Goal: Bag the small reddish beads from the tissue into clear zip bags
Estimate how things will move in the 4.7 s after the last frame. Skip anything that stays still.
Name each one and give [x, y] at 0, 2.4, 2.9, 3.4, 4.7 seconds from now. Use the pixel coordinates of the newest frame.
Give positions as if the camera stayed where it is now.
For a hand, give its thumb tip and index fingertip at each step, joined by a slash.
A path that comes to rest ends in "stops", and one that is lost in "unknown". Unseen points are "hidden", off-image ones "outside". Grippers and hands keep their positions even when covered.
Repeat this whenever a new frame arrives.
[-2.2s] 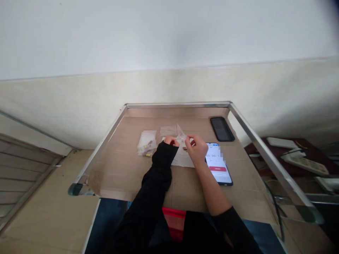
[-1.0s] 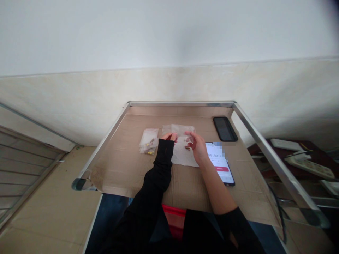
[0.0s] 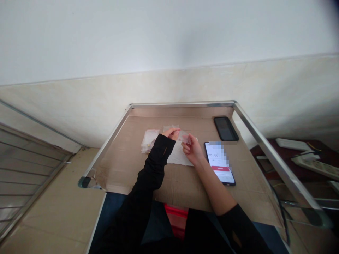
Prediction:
clear zip bag: [181, 135] [171, 129] stops
left hand: [178, 132]/[180, 130] [195, 158]/[192, 162] [185, 152]/[183, 154] unknown
right hand: [189, 135]/[186, 138] [184, 130]/[182, 132] [178, 158]/[179, 144] [179, 145]/[180, 139] unknown

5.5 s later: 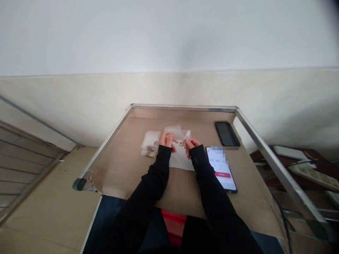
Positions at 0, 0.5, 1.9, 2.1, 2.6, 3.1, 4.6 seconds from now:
clear zip bag: [179, 138] [186, 133] [183, 145] [183, 143] [183, 144] [185, 139] [200, 132]
small yellow piece: [181, 144] [187, 139] hidden hidden hidden hidden [193, 135]
left hand: [173, 135]/[172, 135] [175, 137]/[172, 135] [184, 142]/[183, 143] [184, 144]/[185, 145] [179, 145]/[180, 149] [178, 141]/[175, 137] unknown
right hand: [187, 140]/[185, 143] [193, 137]/[189, 134] [183, 144]/[180, 139] [184, 143]/[181, 142] [189, 143]/[187, 145] [193, 140]/[191, 144] [208, 139]/[205, 137]

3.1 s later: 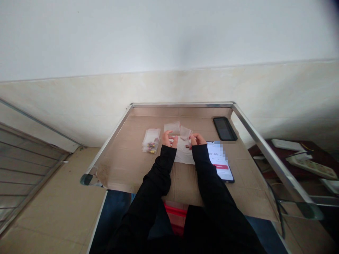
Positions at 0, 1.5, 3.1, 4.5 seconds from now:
clear zip bag: [184, 134] [197, 127] [183, 137] [177, 134]
right hand: [191, 135]/[189, 138] [206, 133]/[202, 132] [190, 133]/[190, 143] [182, 142]/[184, 143]

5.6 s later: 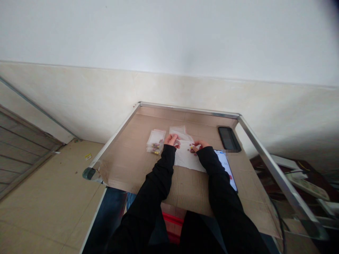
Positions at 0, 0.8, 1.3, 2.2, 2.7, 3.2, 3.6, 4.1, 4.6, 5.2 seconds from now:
clear zip bag: [184, 139] [183, 139] [182, 137] [176, 126] [177, 132] stops
clear zip bag: [156, 140] [156, 140] [156, 140] [156, 140] [156, 140] [156, 140] [156, 140] [156, 140] [158, 140] [175, 135]
left hand: [178, 135]/[177, 137] [178, 134]/[176, 137] [178, 133]/[176, 136] [174, 126]/[170, 118] [188, 138]/[185, 130] [210, 167]/[206, 174] [212, 182]/[210, 187] [171, 150]/[168, 147] [157, 148]/[158, 145] [164, 134]/[159, 128]

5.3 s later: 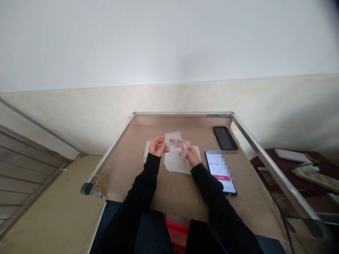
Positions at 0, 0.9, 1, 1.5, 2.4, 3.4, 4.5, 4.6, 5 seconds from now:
clear zip bag: [180, 147] [191, 146] [193, 147] [188, 144] [178, 144] [185, 142] [180, 149] stops
left hand: [165, 143]/[162, 138] [135, 127]/[142, 133] [137, 123]/[143, 128] [172, 139]/[174, 144] [173, 141]/[172, 137] [177, 143]/[170, 144] [178, 148]/[179, 148] stops
right hand: [182, 145]/[177, 142] [193, 140]/[189, 142] [194, 140]/[189, 142] [189, 142]/[185, 140] [182, 146]/[178, 146] [190, 142]/[186, 144] [181, 149]/[177, 144] [182, 149]/[178, 146] [181, 150]/[178, 148]

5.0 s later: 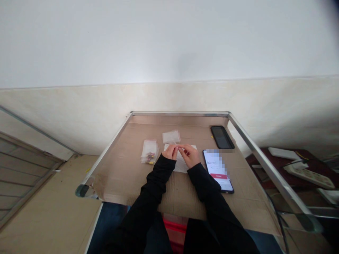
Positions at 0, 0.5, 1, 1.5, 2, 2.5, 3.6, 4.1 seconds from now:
clear zip bag: [178, 150] [179, 150] [181, 147] [181, 143] [180, 144] [182, 144] [182, 146] [167, 135]
left hand: [177, 148]/[179, 147] [177, 149]/[178, 151] [173, 147]/[171, 143] [173, 143]/[170, 143] [174, 143]/[170, 143] [173, 143]/[171, 143] [175, 147]/[176, 145] [165, 139]/[165, 137]
right hand: [180, 149]/[176, 147] [181, 149]/[178, 149] [188, 145]/[187, 144] [189, 144]/[191, 143] [186, 145]/[187, 146] [187, 143]/[182, 145] [190, 141]/[190, 150] [185, 145]/[187, 153]

